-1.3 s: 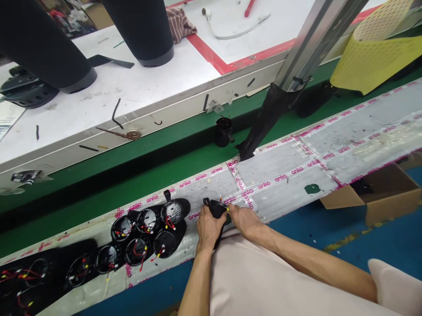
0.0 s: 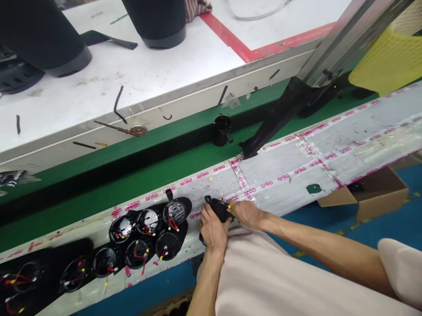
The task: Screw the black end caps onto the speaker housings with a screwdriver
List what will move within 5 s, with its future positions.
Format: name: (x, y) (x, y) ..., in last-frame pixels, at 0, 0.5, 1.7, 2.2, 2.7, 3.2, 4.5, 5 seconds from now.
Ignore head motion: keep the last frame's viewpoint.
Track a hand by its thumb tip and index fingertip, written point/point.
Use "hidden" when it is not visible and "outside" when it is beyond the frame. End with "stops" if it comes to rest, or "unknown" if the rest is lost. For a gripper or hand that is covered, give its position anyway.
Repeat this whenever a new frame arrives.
black cylindrical speaker housing: (218, 213) (214, 211) (223, 235) (225, 232) (219, 218) (190, 195) (193, 194) (193, 194)
black cylindrical speaker housing: (222, 131) (222, 131) (222, 131) (222, 131) (222, 131) (222, 131) (247, 269) (224, 233)
yellow and black utility knife: (229, 207) (235, 202) (245, 210) (246, 209) (232, 217) (197, 203) (269, 216) (237, 217)
left hand: (225, 215)/(208, 203) (222, 215)/(206, 200) (205, 208)/(226, 206) (209, 212)/(222, 206) (226, 230)/(212, 207) (206, 234)/(200, 225) (240, 240)/(226, 207) (226, 226)/(213, 210)
right hand: (228, 209)/(230, 206) (232, 202)/(231, 202) (232, 217)/(233, 204) (233, 215)/(232, 204) (230, 224)/(225, 220) (196, 208)/(193, 202) (257, 222)/(253, 214) (241, 221)/(236, 218)

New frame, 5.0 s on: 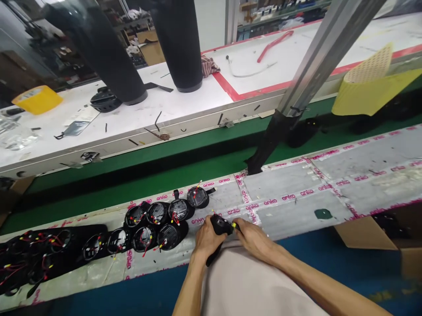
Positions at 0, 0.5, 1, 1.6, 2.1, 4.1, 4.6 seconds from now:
yellow and black utility knife: (235, 226) (228, 225) stops
right hand: (238, 229)/(234, 227) (230, 229)/(230, 227) (228, 229)/(229, 228) stops

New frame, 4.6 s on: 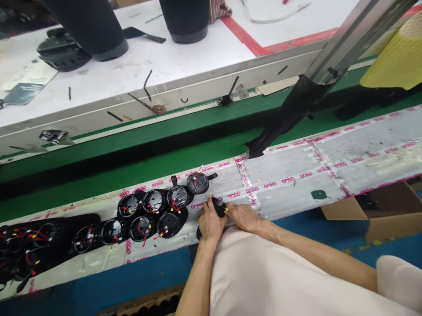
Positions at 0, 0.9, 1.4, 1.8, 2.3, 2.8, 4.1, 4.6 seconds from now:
yellow and black utility knife: (227, 209) (228, 207) (226, 208) (225, 209) (225, 207) (234, 204) (227, 206) (227, 207)

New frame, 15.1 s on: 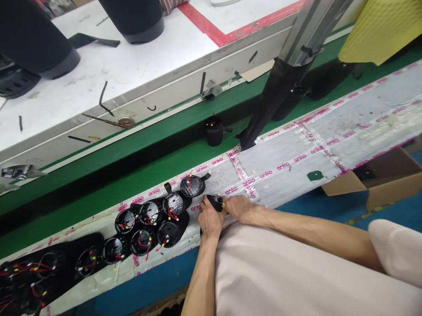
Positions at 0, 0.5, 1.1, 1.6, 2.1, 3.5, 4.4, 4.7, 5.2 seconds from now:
black cylindrical speaker housing: (215, 206) (215, 207) (220, 207) (223, 205) (223, 201) (223, 200) (219, 206) (203, 218) (196, 221)
yellow and black utility knife: (224, 205) (224, 204) (232, 200) (244, 202) (234, 193) (229, 191) (230, 203) (214, 223) (210, 196)
left hand: (222, 203)/(205, 196) (221, 207)/(206, 197) (227, 204)/(210, 188) (231, 202)/(217, 186) (227, 194)/(209, 184) (225, 192)/(209, 185) (227, 213)/(206, 194) (210, 229)/(189, 216) (199, 232)/(184, 229)
right hand: (226, 206)/(226, 203) (223, 206)/(225, 202) (231, 203)/(232, 200) (240, 202)/(243, 202) (233, 195)/(234, 193) (231, 194)/(231, 192) (226, 211)/(221, 201) (218, 223)/(215, 223) (201, 200)/(197, 194)

